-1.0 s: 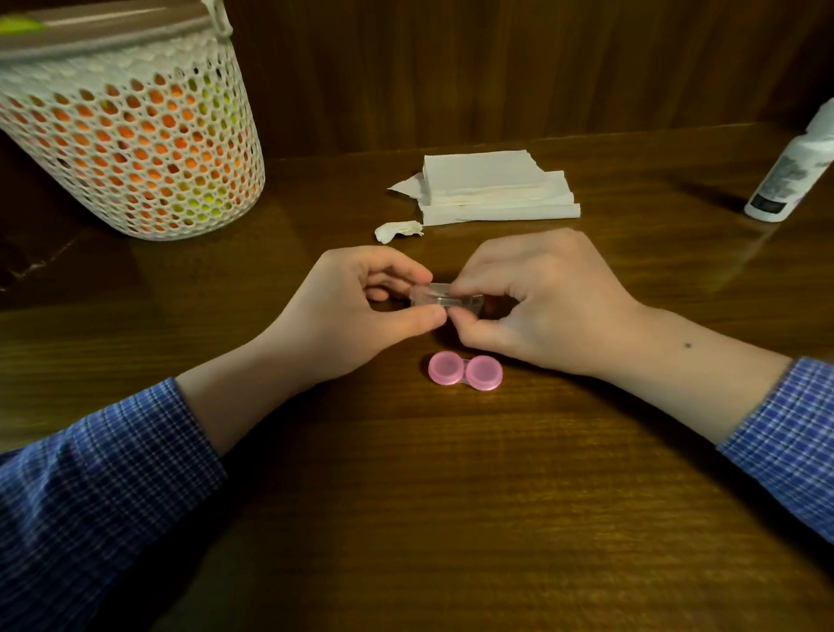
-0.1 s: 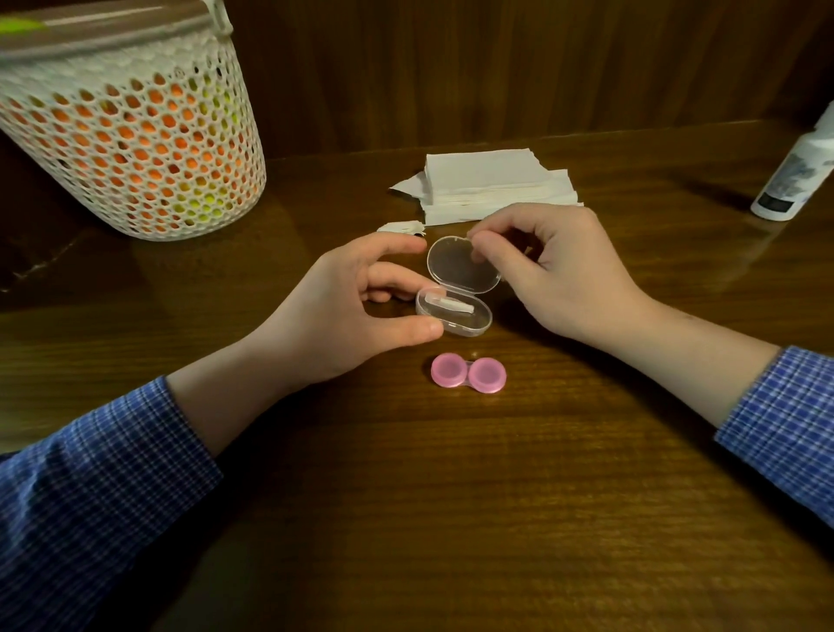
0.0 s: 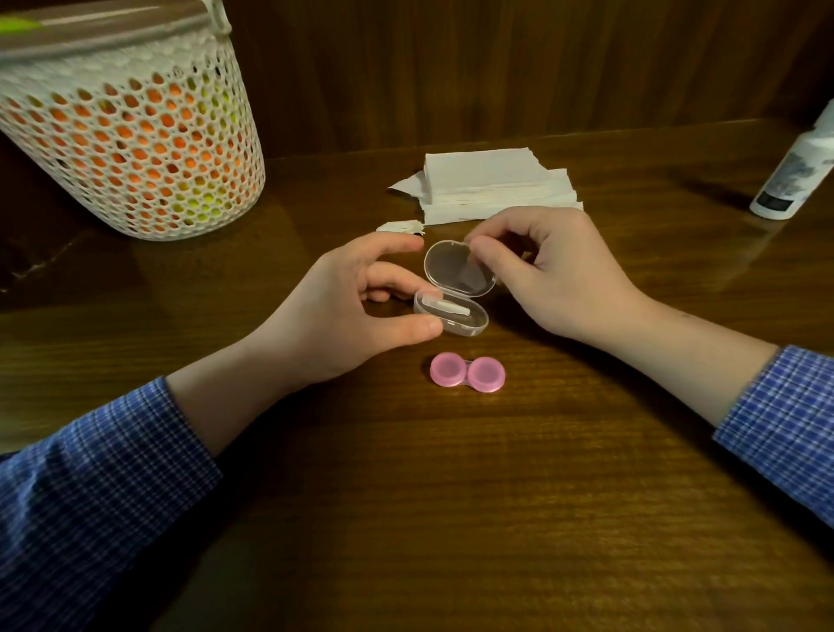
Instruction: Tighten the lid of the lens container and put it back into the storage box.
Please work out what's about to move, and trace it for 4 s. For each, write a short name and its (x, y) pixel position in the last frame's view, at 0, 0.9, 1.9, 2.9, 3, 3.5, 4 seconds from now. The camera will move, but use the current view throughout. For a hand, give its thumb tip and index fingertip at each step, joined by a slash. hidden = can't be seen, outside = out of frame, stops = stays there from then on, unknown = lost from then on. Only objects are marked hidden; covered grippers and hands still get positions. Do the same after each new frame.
clear plastic storage box: (452, 310) (452, 318) (451, 320) (452, 326) (453, 325) (479, 313) (504, 299)
pink contact lens case: (468, 373) (468, 317) (455, 326) (455, 330) (456, 329) (482, 317) (503, 301)
left hand: (440, 321)/(426, 235) (441, 341)/(424, 244) (447, 342)/(432, 247) (438, 324)/(454, 303) (435, 321)/(449, 308) (450, 318)/(462, 299) (462, 322)/(481, 291)
right hand: (470, 239)/(455, 238) (490, 322)/(466, 307) (471, 336)/(443, 323) (480, 325)/(461, 320) (478, 326)/(457, 320) (493, 334)/(488, 320) (517, 317)/(511, 301)

